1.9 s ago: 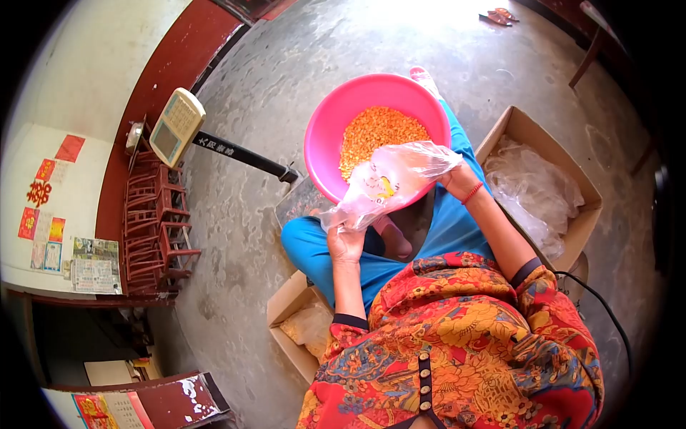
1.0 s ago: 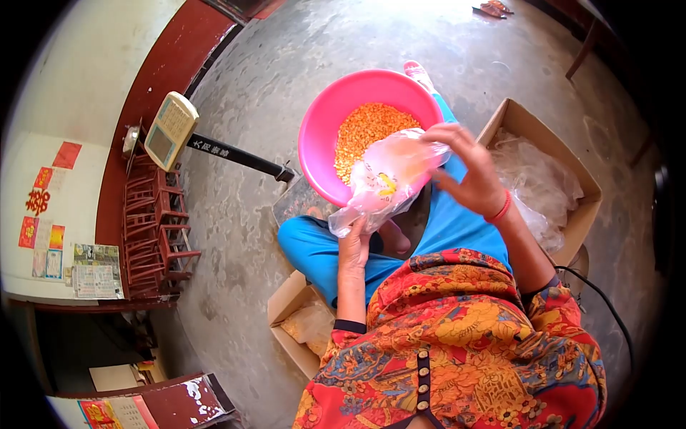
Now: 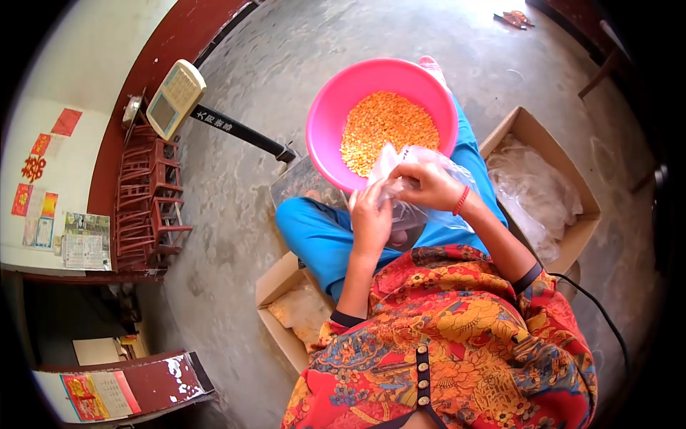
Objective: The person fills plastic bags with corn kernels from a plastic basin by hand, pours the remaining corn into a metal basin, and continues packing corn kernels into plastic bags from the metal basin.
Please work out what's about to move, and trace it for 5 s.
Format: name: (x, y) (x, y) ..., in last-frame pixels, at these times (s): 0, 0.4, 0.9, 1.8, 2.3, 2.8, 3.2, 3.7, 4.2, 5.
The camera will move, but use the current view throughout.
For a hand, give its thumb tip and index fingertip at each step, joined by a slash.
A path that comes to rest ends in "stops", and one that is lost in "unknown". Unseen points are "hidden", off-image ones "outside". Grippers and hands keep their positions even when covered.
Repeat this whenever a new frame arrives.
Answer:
clear plastic bag with yellow print: (413, 188) (395, 189) (396, 201) (407, 194) (411, 173) (390, 180) (392, 178) (414, 199) (384, 182) (368, 165)
left hand: (394, 197)/(385, 175) (361, 192)/(368, 186) (346, 198)/(353, 195) (348, 199)/(346, 182) (378, 184)/(380, 183) (327, 182)/(340, 180) (348, 187)/(298, 167) (381, 186)/(372, 172) (323, 183)/(323, 175) (331, 176)/(339, 176)
right hand: (401, 194)/(395, 182) (431, 175)/(427, 168) (442, 189)/(436, 189) (444, 149)/(435, 160) (450, 135)/(437, 120) (441, 158)/(433, 154) (450, 147)/(443, 141) (428, 151)/(418, 133) (459, 142)/(453, 135) (387, 198)/(394, 148)

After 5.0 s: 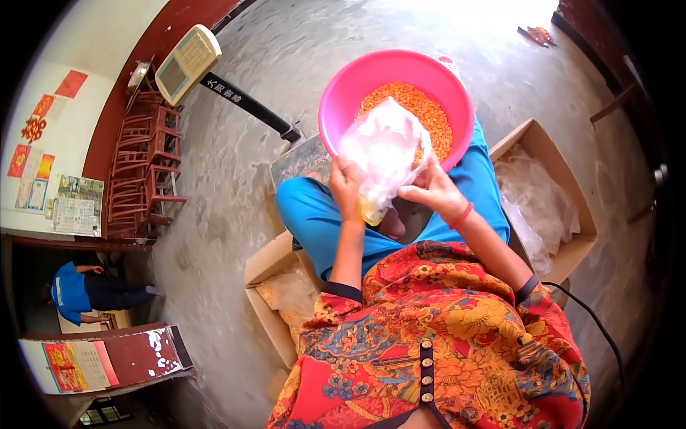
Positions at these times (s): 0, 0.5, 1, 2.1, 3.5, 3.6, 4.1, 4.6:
clear plastic bag with yellow print: (384, 152) (403, 153) (416, 148) (400, 153) (409, 144) (410, 143) (399, 136) (393, 135)
left hand: (343, 158)/(350, 160) (338, 167)/(347, 162) (370, 171)/(365, 164) (343, 155)/(349, 154) (365, 149)/(362, 134) (372, 144)/(364, 134) (372, 134)/(372, 148) (362, 139)/(355, 118)
right hand: (401, 187)/(413, 138) (455, 139)/(451, 121) (464, 142)/(460, 137) (395, 189)/(394, 179) (390, 174)/(385, 163) (392, 164)/(384, 146) (403, 153)/(393, 144) (388, 151)/(377, 136)

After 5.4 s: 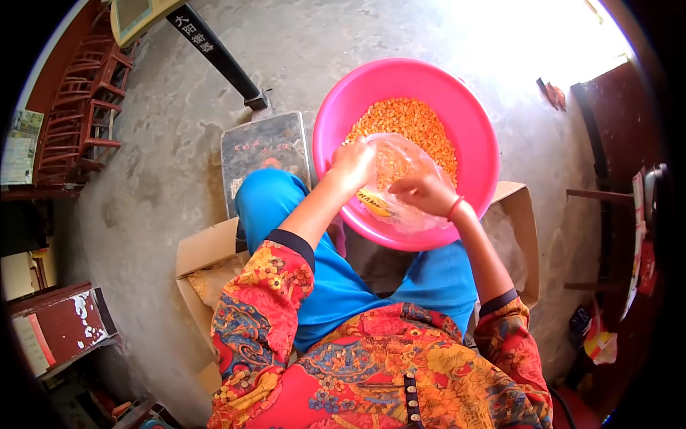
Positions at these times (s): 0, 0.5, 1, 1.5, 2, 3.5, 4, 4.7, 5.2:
clear plastic bag with yellow print: (402, 180) (409, 188) (410, 177) (406, 173) (408, 135) (418, 135) (414, 128) (420, 142) (418, 141)
left hand: (368, 161)/(369, 150) (383, 174)/(382, 170) (382, 158)/(381, 148) (375, 139)/(382, 126) (361, 118)/(362, 93) (376, 147)/(378, 114) (377, 147)/(379, 116) (383, 151)/(382, 132) (379, 149)/(387, 139)
right hand: (401, 194)/(393, 192) (403, 123)/(397, 106) (440, 105)/(434, 107) (411, 168)/(402, 163) (451, 121)/(447, 113) (404, 191)/(401, 199) (412, 140)/(414, 121) (381, 212)/(372, 197) (391, 209)/(389, 207)

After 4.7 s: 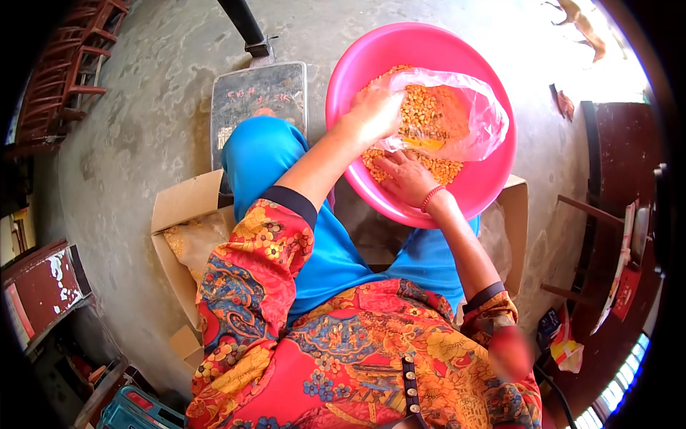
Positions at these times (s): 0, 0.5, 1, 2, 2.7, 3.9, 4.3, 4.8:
left hand: (401, 116)/(402, 96) (397, 113)/(407, 104) (385, 123)/(390, 121) (386, 123)/(392, 119) (394, 132)/(397, 121) (383, 130)/(391, 124) stops
right hand: (386, 180)/(379, 162) (398, 179)/(395, 176) (436, 108)/(429, 104) (407, 176)/(402, 174) (431, 154)/(421, 141) (422, 120)/(416, 115) (427, 174)/(427, 162) (399, 186)/(399, 183)

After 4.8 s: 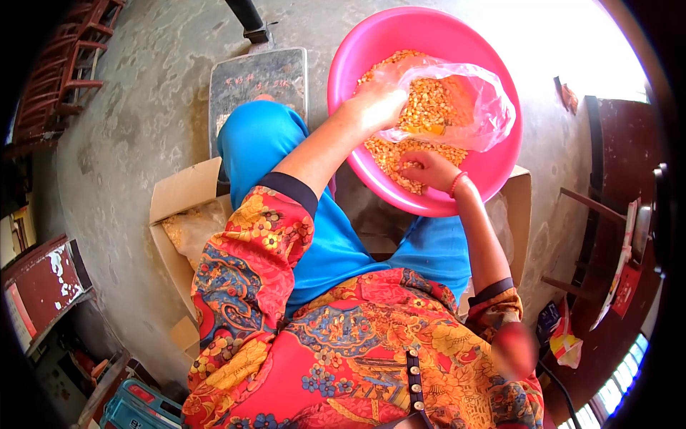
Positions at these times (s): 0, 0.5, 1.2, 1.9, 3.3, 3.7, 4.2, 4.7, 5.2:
left hand: (386, 113)/(395, 112) (394, 128)/(392, 116) (393, 121)/(396, 118) (387, 118)/(394, 117) stops
right hand: (403, 173)/(402, 170) (454, 109)/(454, 91) (416, 168)/(408, 160) (409, 174)/(404, 169) (402, 170)/(397, 164) (447, 106)/(444, 92) (435, 161)/(436, 147) (388, 166)/(384, 158) (439, 106)/(435, 99)

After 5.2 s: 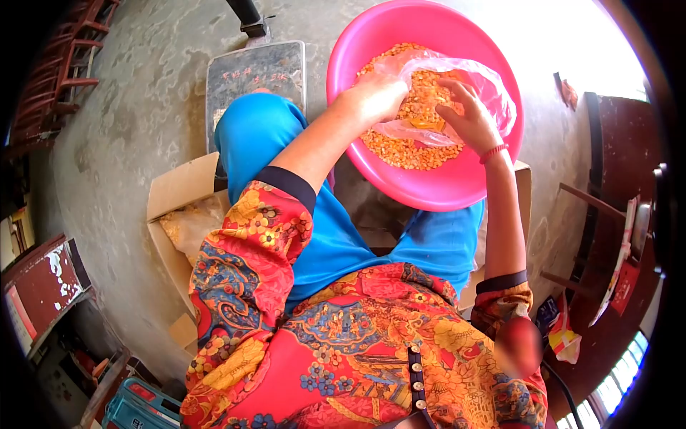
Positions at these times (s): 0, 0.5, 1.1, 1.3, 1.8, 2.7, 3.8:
right hand: (441, 99)/(436, 92) (373, 151)/(367, 126) (423, 144)/(418, 141) (433, 107)/(426, 99) (410, 155)/(410, 134) (443, 93)/(436, 85) (398, 161)/(395, 164)

